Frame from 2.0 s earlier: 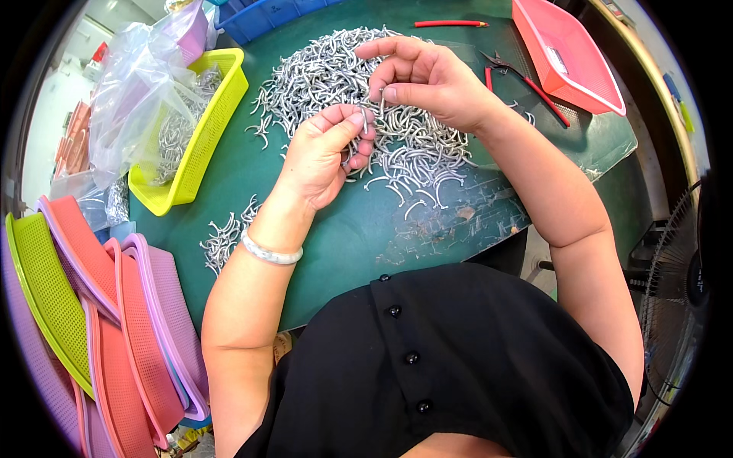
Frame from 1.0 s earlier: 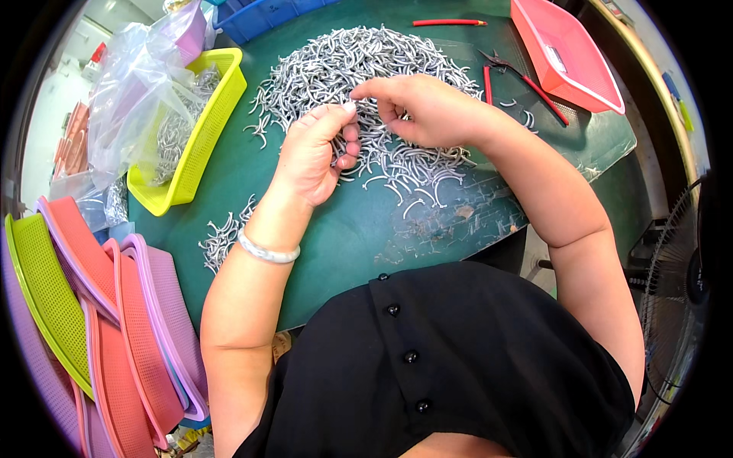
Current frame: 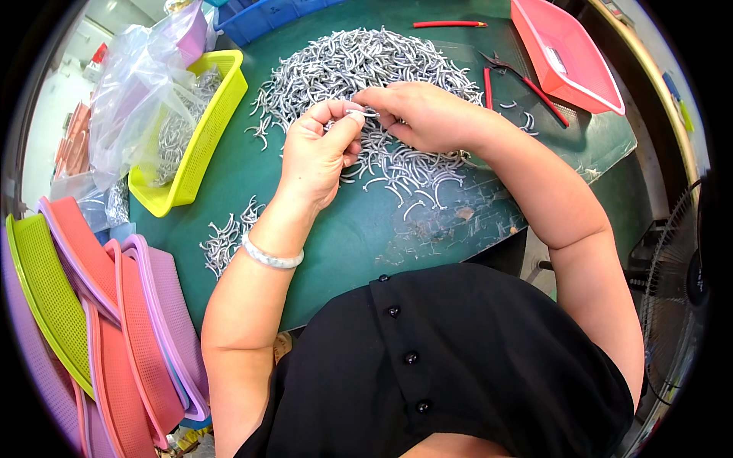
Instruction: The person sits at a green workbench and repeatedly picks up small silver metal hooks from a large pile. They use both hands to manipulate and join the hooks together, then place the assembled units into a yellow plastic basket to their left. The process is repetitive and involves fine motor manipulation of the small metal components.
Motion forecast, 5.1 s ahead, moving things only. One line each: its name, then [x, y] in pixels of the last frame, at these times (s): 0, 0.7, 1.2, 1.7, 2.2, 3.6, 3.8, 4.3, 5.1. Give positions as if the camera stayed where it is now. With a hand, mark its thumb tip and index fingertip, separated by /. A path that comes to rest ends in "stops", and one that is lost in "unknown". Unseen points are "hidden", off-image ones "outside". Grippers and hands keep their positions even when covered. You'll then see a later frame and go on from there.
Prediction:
left hand: [359, 117]/[360, 111] [354, 115]/[355, 111] [350, 108]/[362, 119] [360, 114]/[360, 111] [357, 115]/[357, 111] [363, 118]/[369, 124] [360, 118]/[368, 124] [364, 119]/[361, 113] [354, 112]/[351, 106]
right hand: [392, 124]/[360, 103] [389, 108]/[356, 81] [384, 95]/[358, 55] [388, 129]/[354, 95] [389, 127]/[360, 108] [389, 124]/[357, 104] [390, 115]/[356, 92] [382, 100]/[355, 61] [393, 126]/[363, 111]

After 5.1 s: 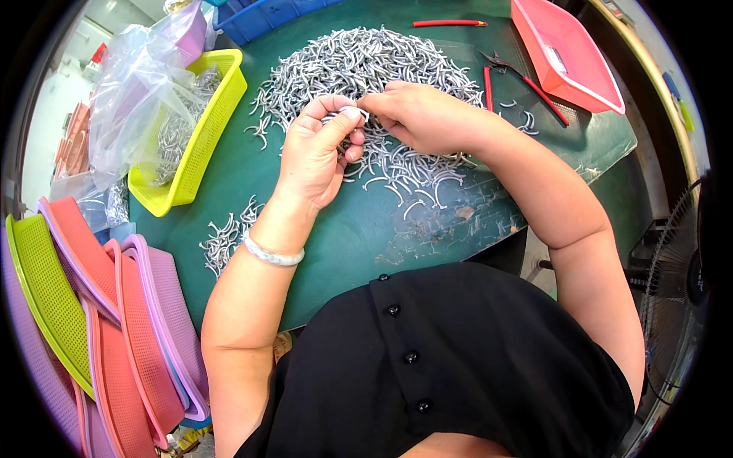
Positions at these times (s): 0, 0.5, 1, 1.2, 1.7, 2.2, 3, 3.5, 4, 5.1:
bunch of curved silver metal hooks: [344, 144] [342, 140] [348, 147] [348, 145] [344, 143] [351, 149] [348, 144] [344, 144] [361, 155] [350, 143]
left hand: [354, 111]/[351, 105] [345, 111]/[345, 109] [360, 112]/[356, 111] [360, 112]/[358, 110] [351, 117]/[351, 111] [363, 113]/[362, 112] [358, 109]/[360, 109] [346, 120]/[353, 108] [373, 118]/[378, 122] [354, 111]/[369, 111]
right hand: [393, 125]/[363, 110] [389, 109]/[355, 78] [386, 121]/[350, 75] [396, 134]/[363, 104] [395, 116]/[358, 94] [381, 122]/[348, 82] [411, 119]/[371, 99] [405, 109]/[362, 86] [378, 109]/[351, 58] [399, 114]/[368, 93]

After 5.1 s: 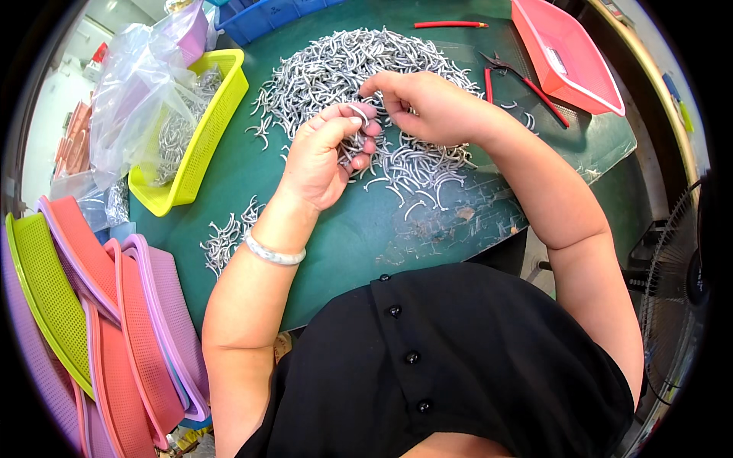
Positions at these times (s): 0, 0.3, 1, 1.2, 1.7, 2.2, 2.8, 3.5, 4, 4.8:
bunch of curved silver metal hooks: [352, 144] [354, 150] [351, 150] [349, 148] [344, 144] [338, 139] [340, 140] [346, 142] [355, 136] [348, 135]
left hand: [356, 112]/[370, 112] [366, 118]/[361, 112] [369, 115]/[363, 107] [366, 115]/[361, 108] [352, 111]/[353, 108] [339, 105]/[347, 108] [341, 108]/[353, 114] [341, 103]/[360, 117] [332, 96]/[373, 107] [321, 97]/[368, 102]
right hand: [401, 115]/[370, 94] [384, 109]/[356, 74] [376, 110]/[356, 78] [388, 114]/[368, 87] [403, 120]/[380, 112] [398, 115]/[369, 99] [382, 112]/[350, 78] [383, 105]/[356, 69] [522, 89]/[503, 78] [416, 151]/[382, 117]

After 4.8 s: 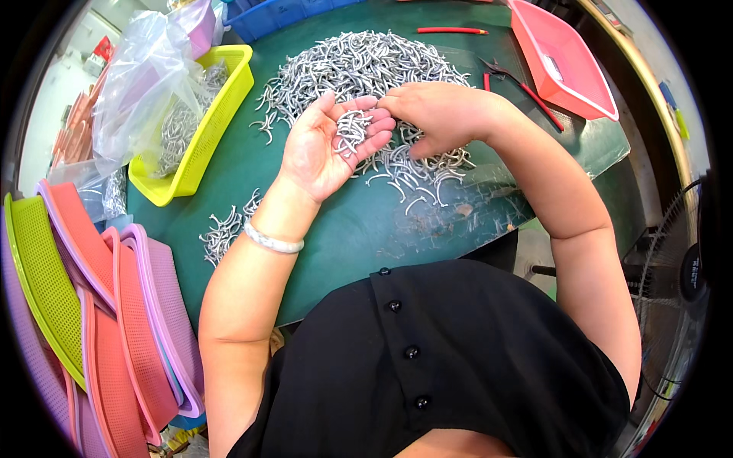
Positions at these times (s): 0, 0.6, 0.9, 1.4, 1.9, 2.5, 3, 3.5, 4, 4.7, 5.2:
bunch of curved silver metal hooks: [352, 132] [351, 134] [352, 135] [356, 132] [243, 71] hidden hidden hidden hidden hidden hidden
small bunch of curved silver metal hooks: hidden hidden hidden hidden [401, 111] [392, 101] [389, 98] [391, 111] [392, 109] [383, 105] [394, 107]
left hand: [327, 94]/[373, 101] [328, 93]/[372, 100] [328, 94]/[374, 100] [329, 92]/[378, 100] [229, 33]/[256, 27] [117, 23]/[119, 23] [382, 98]/[382, 88] [374, 98]/[375, 96] [369, 99]/[368, 96] [371, 99]/[368, 90] [357, 93]/[356, 90]
right hand: [417, 150]/[384, 116] [410, 128]/[385, 120] [403, 125]/[385, 116] [401, 113]/[383, 104] [403, 111]/[385, 102] [396, 102]/[377, 84] [393, 101]/[367, 72] [391, 101]/[368, 81] [391, 99]/[372, 83] [390, 104]/[373, 82] [399, 104]/[372, 75]

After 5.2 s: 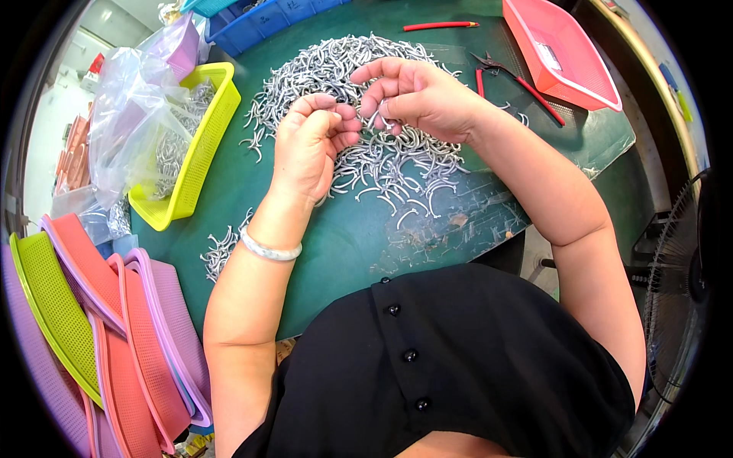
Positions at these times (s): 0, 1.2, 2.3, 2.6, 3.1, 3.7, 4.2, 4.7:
small bunch of curved silver metal hooks: [379, 116] [387, 105] [373, 111] [376, 108] [371, 115] [352, 137] stops
left hand: [339, 105]/[338, 101] [359, 115]/[361, 120] [358, 117]/[365, 112] [371, 113]/[373, 106] [357, 107]/[365, 103] [352, 109]/[360, 106] [362, 110]/[370, 113] [356, 110]/[368, 113]
right hand: [383, 113]/[353, 83] [387, 107]/[357, 72] [379, 111]/[352, 72] [377, 111]/[352, 67] [383, 107]/[352, 70] [379, 86]/[358, 51] [388, 107]/[358, 74] [407, 138]/[387, 126]

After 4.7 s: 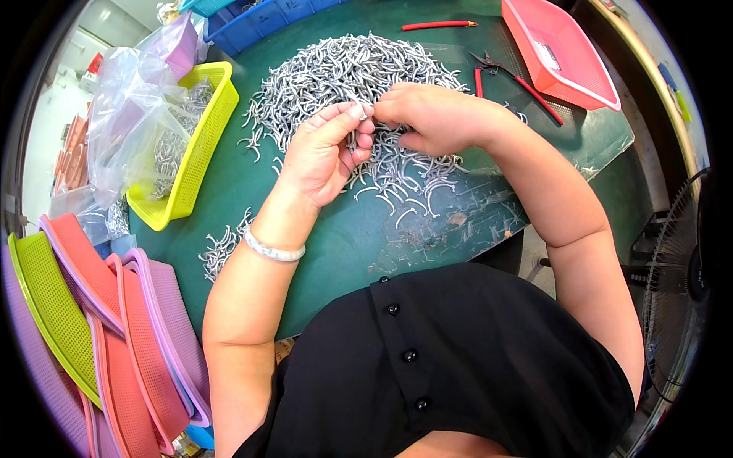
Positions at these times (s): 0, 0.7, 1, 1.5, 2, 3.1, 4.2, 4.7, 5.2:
left hand: [355, 110]/[366, 112] [358, 113]/[360, 110] [366, 112]/[365, 109] [358, 108]/[360, 108] [347, 115]/[351, 104] [369, 115]/[373, 117] [350, 117]/[354, 109] [366, 113]/[363, 110] [350, 105]/[346, 103]
right hand: [405, 137]/[385, 125] [392, 108]/[358, 81] [386, 114]/[348, 70] [400, 139]/[381, 120] [401, 126]/[374, 109] [377, 103]/[353, 56] [392, 110]/[356, 79] [385, 110]/[349, 65] [393, 127]/[365, 104]

